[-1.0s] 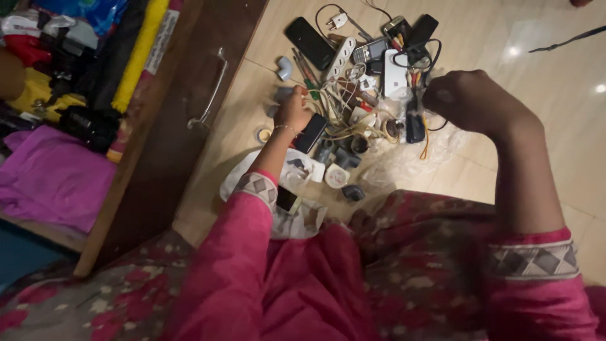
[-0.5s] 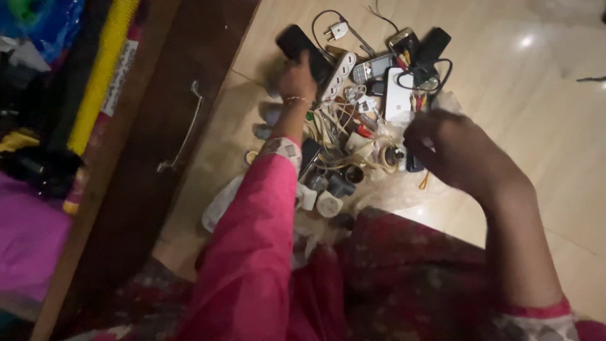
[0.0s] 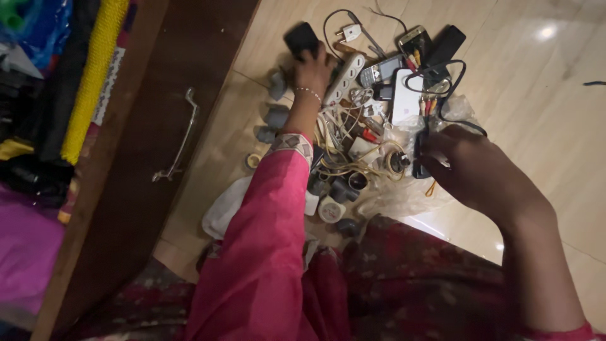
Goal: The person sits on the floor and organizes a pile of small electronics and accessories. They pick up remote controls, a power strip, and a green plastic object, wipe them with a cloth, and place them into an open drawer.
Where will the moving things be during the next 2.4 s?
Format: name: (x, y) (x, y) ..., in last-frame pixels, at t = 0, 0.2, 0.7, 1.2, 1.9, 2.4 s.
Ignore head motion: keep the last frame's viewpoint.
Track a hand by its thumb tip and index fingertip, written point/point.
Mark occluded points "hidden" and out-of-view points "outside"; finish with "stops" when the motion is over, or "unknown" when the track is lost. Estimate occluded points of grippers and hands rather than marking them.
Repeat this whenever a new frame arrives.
black power bank: (309, 49) (312, 56) (305, 63) (303, 65) (162, 174) (86, 135)
small white wiping cloth: hidden (417, 153) hidden hidden (268, 182) (181, 139)
left hand: (322, 70)/(331, 59) (328, 81)/(327, 75) (335, 72)/(341, 51) (326, 86)/(334, 71) (117, 96)/(189, 59) (54, 28)/(152, 32)
right hand: (428, 164)/(422, 150) (428, 167)/(425, 155) (416, 174)/(414, 161) (405, 161)/(408, 155) (280, 190)/(258, 160) (194, 135)/(165, 114)

